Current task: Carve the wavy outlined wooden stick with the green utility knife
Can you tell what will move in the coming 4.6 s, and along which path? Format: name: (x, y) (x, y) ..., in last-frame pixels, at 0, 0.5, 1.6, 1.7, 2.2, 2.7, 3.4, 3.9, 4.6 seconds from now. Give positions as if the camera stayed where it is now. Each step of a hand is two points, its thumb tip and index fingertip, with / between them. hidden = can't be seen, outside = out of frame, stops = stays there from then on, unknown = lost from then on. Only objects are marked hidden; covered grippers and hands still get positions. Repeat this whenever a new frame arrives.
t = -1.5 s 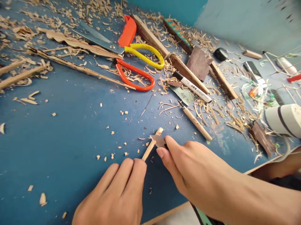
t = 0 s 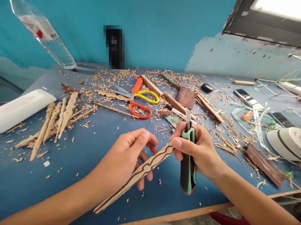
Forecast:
wavy outlined wooden stick: (136, 177) (145, 90) (137, 102) (136, 106) (130, 104) (129, 105) (143, 101) (142, 100) (131, 99)
green and black utility knife: (188, 155) (195, 65) (152, 106) (150, 106) (163, 99) (164, 100) (162, 96) (162, 99) (164, 91)
left hand: (157, 131)/(158, 148) (155, 82)/(151, 103) (160, 86)/(154, 104) (153, 92)/(149, 111) (147, 83)/(141, 97) (147, 83)/(140, 101) (146, 93)/(138, 113) (150, 89)/(141, 110) (143, 82)/(139, 96)
right hand: (169, 139)/(172, 145) (190, 72)/(175, 60) (150, 104)/(148, 105) (151, 105)/(148, 104) (149, 100)/(149, 99) (156, 89)/(156, 102) (156, 98)/(164, 106) (153, 103)/(149, 104) (162, 94)/(150, 94)

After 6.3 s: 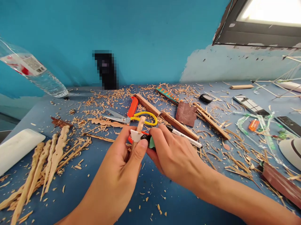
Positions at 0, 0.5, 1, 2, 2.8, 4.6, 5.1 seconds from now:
wavy outlined wooden stick: hidden (123, 163) (122, 169) (140, 152) (133, 151) (131, 150) (135, 152)
green and black utility knife: (151, 142) (168, 138) (165, 151) (163, 153) (171, 151) (164, 140) (158, 142)
right hand: (146, 143)/(150, 142) (167, 129)/(155, 136) (160, 145)/(156, 155) (160, 167)/(160, 164) (167, 165)/(154, 156) (164, 136)/(159, 147) (153, 144)/(153, 152)

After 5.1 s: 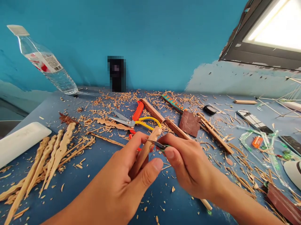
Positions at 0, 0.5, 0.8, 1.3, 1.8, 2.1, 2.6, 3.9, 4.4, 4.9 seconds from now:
wavy outlined wooden stick: (142, 156) (143, 154) (143, 153) (144, 151) (137, 174) (147, 150) hidden (135, 186) (135, 188) (143, 183)
green and black utility knife: (166, 148) (165, 158) (165, 164) (184, 152) (186, 146) (170, 161) (166, 165) outside outside outside
right hand: (162, 150)/(160, 158) (158, 159)/(164, 169) (159, 152)/(157, 167) (186, 144)/(171, 147) (182, 143)/(172, 137) (167, 170)/(161, 162) (162, 174)/(157, 162) (157, 185)/(160, 195) (155, 188)/(163, 200) (154, 191)/(162, 202)

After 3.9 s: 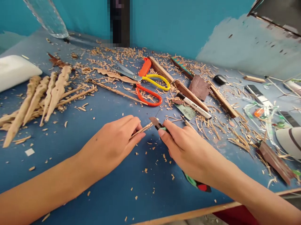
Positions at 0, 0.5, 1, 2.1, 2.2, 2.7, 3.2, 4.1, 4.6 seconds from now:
wavy outlined wooden stick: (139, 131) (140, 131) (148, 126) (145, 127) (146, 126) (148, 123) (152, 123) (141, 130) (140, 131)
green and black utility knife: (181, 159) (174, 158) (173, 159) (162, 137) (159, 136) (151, 131) (159, 135) (162, 131) (161, 132)
left hand: (144, 130)/(139, 135) (142, 128)/(137, 137) (139, 133)/(141, 143) (142, 129)/(138, 141) (140, 130)/(138, 141) (139, 129)/(137, 141) (140, 129)/(140, 138) stops
right hand: (161, 131)/(164, 139) (160, 133)/(166, 143) (158, 136)/(166, 144) (159, 139)/(158, 138) (158, 140)/(155, 136) (158, 142)/(154, 135) (162, 144)/(157, 127) (166, 134)/(163, 135) (171, 139)/(161, 133)

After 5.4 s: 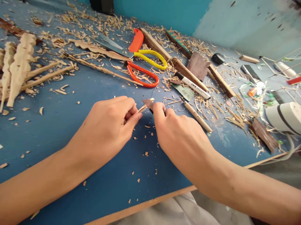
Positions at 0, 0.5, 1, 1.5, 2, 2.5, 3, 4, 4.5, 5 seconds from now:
wavy outlined wooden stick: (139, 111) (141, 110) (137, 112) (136, 114) (139, 111) (138, 111) (148, 109) (167, 101) (164, 94) (156, 99)
green and black utility knife: (152, 109) (152, 110) (186, 135) (150, 118) (156, 116) (194, 136) (205, 117) (211, 92) (202, 98) (198, 99)
left hand: (139, 113)/(134, 122) (140, 114)/(135, 121) (140, 114)/(134, 121) (135, 114)/(132, 123) (135, 114)/(132, 123) (137, 113)/(132, 120) (158, 113)/(147, 110) (172, 91)/(166, 111) (178, 80)/(162, 105) (189, 83)/(164, 100)
right hand: (168, 121)/(158, 115) (162, 123)/(154, 116) (168, 102)/(156, 102) (155, 124)/(156, 127) (162, 125)/(154, 123) (161, 118)/(150, 105) (181, 88)/(174, 89) (211, 72)/(194, 83) (207, 89)/(187, 96) (204, 102)/(181, 97)

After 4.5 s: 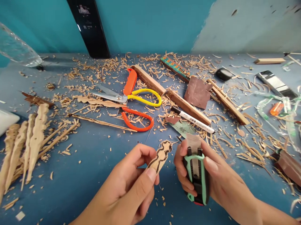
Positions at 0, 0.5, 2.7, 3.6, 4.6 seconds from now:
wavy outlined wooden stick: (155, 164) (142, 192) hidden (150, 216) (131, 207)
green and black utility knife: (197, 170) (186, 196) (166, 186) (189, 224) (134, 169)
left hand: (165, 163)/(157, 166) (167, 202)/(157, 167) unknown
right hand: (203, 158)/(182, 159) (189, 218)/(170, 180) (164, 195)/(157, 176) (169, 221)/outside (126, 174)/(143, 166)

